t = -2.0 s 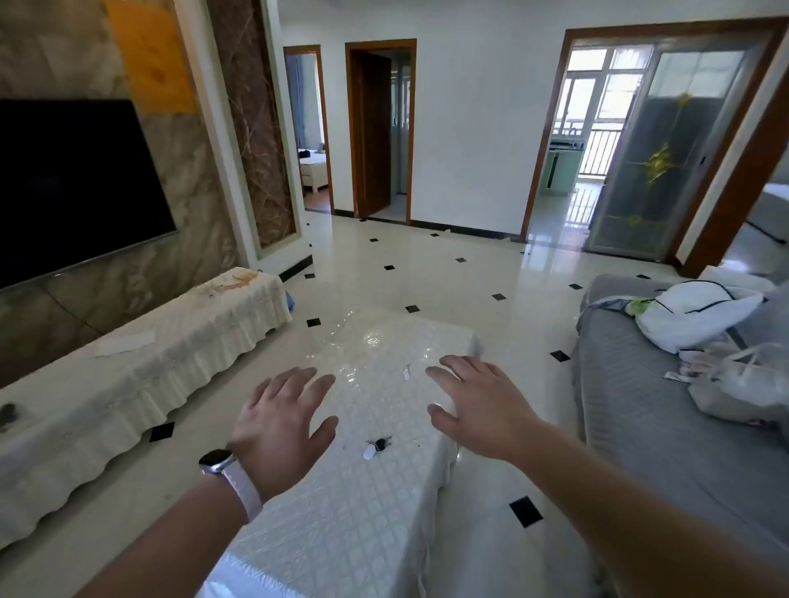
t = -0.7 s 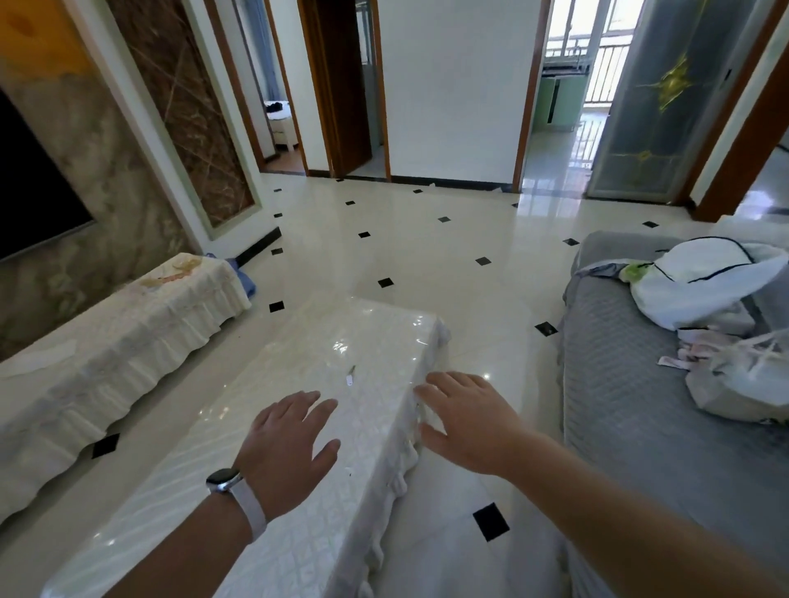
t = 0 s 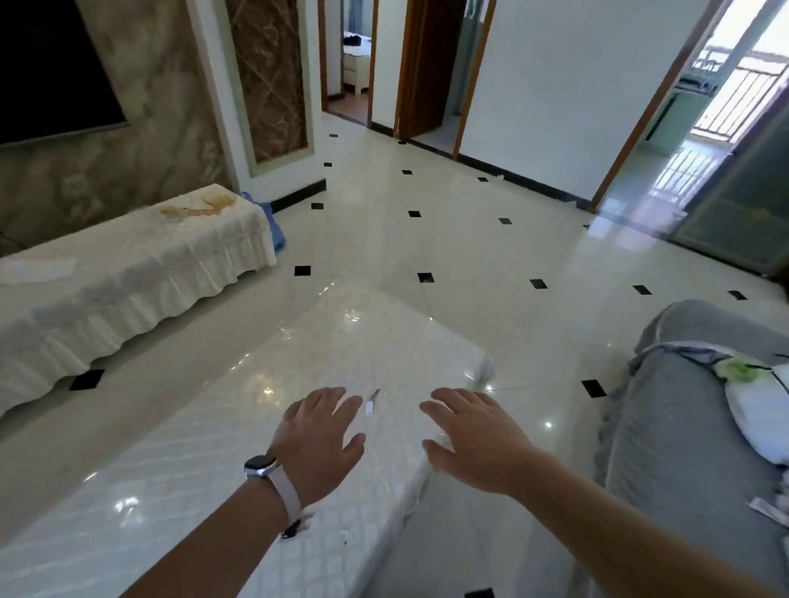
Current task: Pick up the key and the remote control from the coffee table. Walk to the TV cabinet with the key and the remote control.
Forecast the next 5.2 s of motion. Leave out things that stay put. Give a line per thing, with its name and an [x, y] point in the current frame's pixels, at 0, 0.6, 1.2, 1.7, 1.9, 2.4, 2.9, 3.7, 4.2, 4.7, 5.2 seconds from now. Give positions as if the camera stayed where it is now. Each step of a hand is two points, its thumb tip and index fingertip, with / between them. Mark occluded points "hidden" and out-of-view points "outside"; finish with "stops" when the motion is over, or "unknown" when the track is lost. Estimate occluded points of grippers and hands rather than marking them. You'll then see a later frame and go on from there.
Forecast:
black-headed keys with tag: [291, 529] [291, 529] [291, 529] [291, 529] [291, 529] [291, 529] [288, 527] [309, 427] [399, 351] [570, 294] [640, 266]
key with white fob: [371, 404] [371, 404] [371, 404] [371, 404] [369, 407] [369, 410] [364, 430] [353, 400] [439, 341] [605, 302] [685, 274]
left hand: [358, 442]/[350, 417] [303, 399]/[290, 373] [333, 427]/[315, 418] [312, 499]/[290, 492] [309, 510]/[284, 506] [298, 521]/[283, 529] [289, 517]/[285, 527] [316, 419]/[319, 426] [406, 353]/[411, 358] [581, 295]/[583, 301] [650, 267]/[649, 273]
right hand: [426, 442]/[424, 405] [354, 387]/[348, 371] [369, 395]/[362, 386] [380, 409]/[373, 400] [375, 411]/[367, 400] [376, 410]/[375, 406] [369, 431]/[371, 430] [357, 408]/[361, 407] [436, 339]/[447, 354] [599, 299]/[603, 312] [680, 272]/[685, 283]

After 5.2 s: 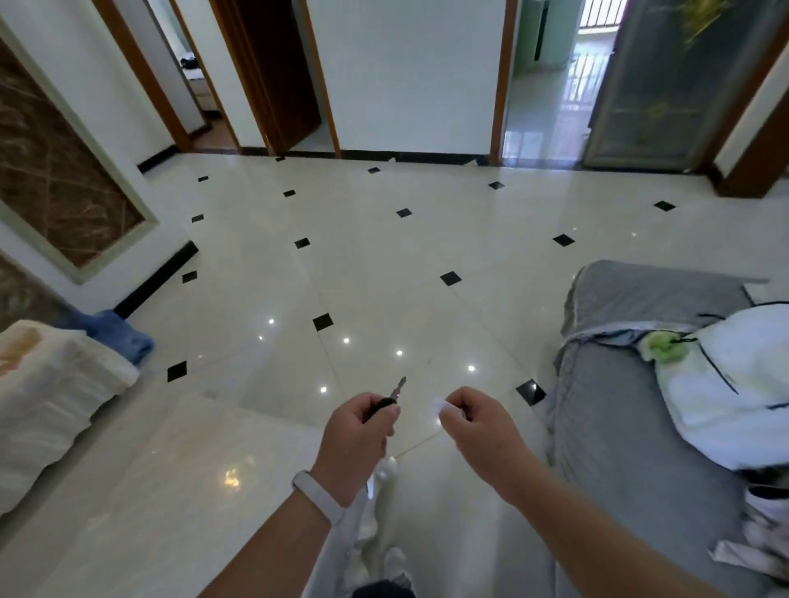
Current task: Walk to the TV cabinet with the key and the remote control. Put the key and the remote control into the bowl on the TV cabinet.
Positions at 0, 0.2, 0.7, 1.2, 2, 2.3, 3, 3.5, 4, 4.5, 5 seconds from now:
black-headed keys with tag: [385, 404] [396, 339] [374, 210] [373, 163] [277, 155] [206, 162] [79, 178] [6, 168] outside outside outside
key with white fob: [445, 408] [458, 343] [428, 207] [414, 160] [307, 146] [236, 147] [115, 170] [41, 168] outside outside outside
left hand: [392, 410]/[395, 420] [403, 346]/[406, 356] [383, 221]/[384, 224] [377, 174]/[379, 178] [280, 172]/[283, 171] [213, 176]/[216, 176] [88, 195]/[91, 194] [17, 186]/[22, 185] outside outside outside
right hand: [439, 405]/[449, 426] [451, 343]/[459, 359] [424, 209]/[429, 221] [409, 164]/[414, 170] [306, 148]/[313, 152] [233, 148]/[243, 153] [115, 171]/[124, 174] [38, 170]/[46, 171] outside outside outside

